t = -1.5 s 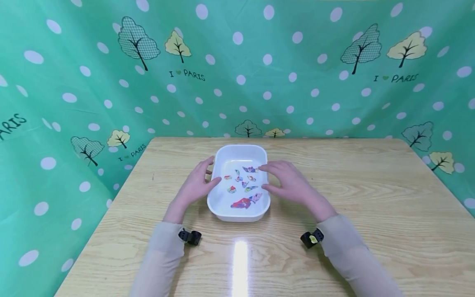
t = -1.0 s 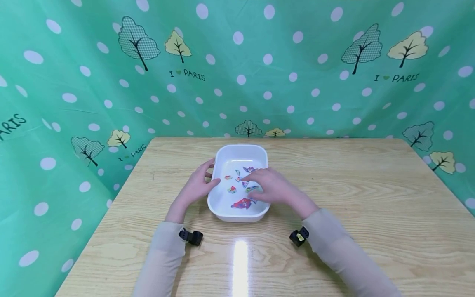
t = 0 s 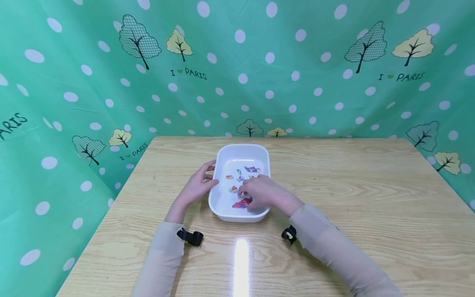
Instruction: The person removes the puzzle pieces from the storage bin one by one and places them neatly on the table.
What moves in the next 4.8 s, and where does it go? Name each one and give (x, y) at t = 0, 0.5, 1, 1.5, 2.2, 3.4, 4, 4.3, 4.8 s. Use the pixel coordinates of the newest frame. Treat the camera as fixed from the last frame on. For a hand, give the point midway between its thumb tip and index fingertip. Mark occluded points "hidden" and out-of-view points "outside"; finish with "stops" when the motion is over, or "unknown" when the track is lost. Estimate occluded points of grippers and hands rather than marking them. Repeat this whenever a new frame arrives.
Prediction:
large red and purple puzzle piece: (241, 204) (242, 203) (241, 203) (240, 199) (243, 187) (265, 165) (276, 163) (280, 163) (284, 166)
right hand: (240, 204) (242, 208) (242, 207) (240, 202) (241, 190) (263, 168) (273, 166) (277, 166) (282, 169)

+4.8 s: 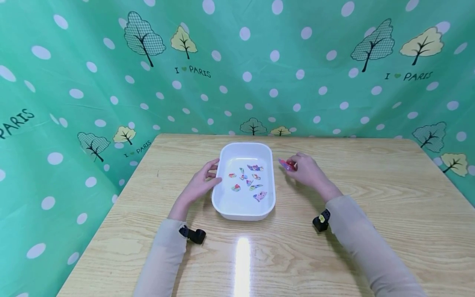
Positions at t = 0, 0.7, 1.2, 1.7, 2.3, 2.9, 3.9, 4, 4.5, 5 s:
right hand: (286, 168) (288, 172) (287, 173) (287, 174) (286, 174) (282, 173) (262, 172) (259, 175) (250, 189) (252, 197)

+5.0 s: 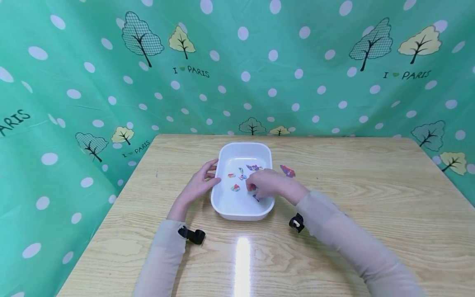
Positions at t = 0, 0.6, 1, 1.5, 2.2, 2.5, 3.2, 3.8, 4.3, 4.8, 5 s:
pink and lilac puzzle piece: (258, 197) (257, 196) (257, 196) (255, 197) (253, 193) (252, 189) (257, 168) (274, 158) (289, 161) (296, 165) (298, 167)
right hand: (251, 197) (255, 198) (254, 198) (253, 198) (249, 195) (249, 190) (255, 170) (272, 160) (286, 161) (295, 163) (297, 163)

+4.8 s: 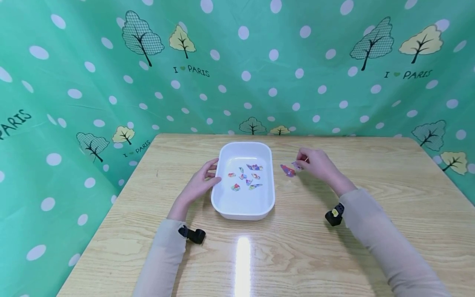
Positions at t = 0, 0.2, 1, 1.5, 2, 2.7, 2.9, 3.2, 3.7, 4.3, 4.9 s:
right hand: (296, 163) (298, 163) (301, 166) (301, 166) (302, 165) (287, 162) (279, 161) (269, 162) (253, 174) (250, 188) (250, 189)

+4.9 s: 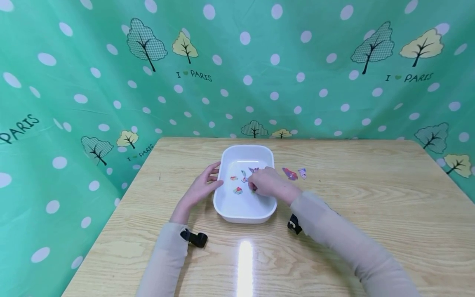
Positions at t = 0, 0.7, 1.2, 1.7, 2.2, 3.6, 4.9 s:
slender green and blue puzzle piece: (254, 191) (254, 193) (252, 189) (251, 180) (266, 163) (309, 172) (313, 175)
right hand: (252, 192) (253, 192) (250, 191) (250, 182) (264, 164) (308, 166) (312, 171)

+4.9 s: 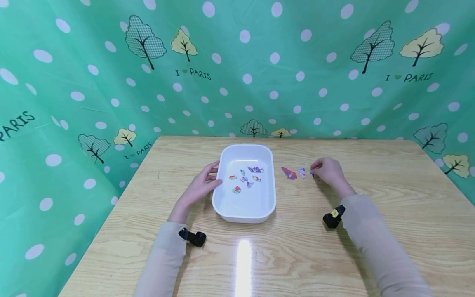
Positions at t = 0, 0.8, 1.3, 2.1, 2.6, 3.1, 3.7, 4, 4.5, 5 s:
right hand: (311, 170) (299, 164) (280, 163) (245, 176) (235, 187) (232, 192) (234, 194) stops

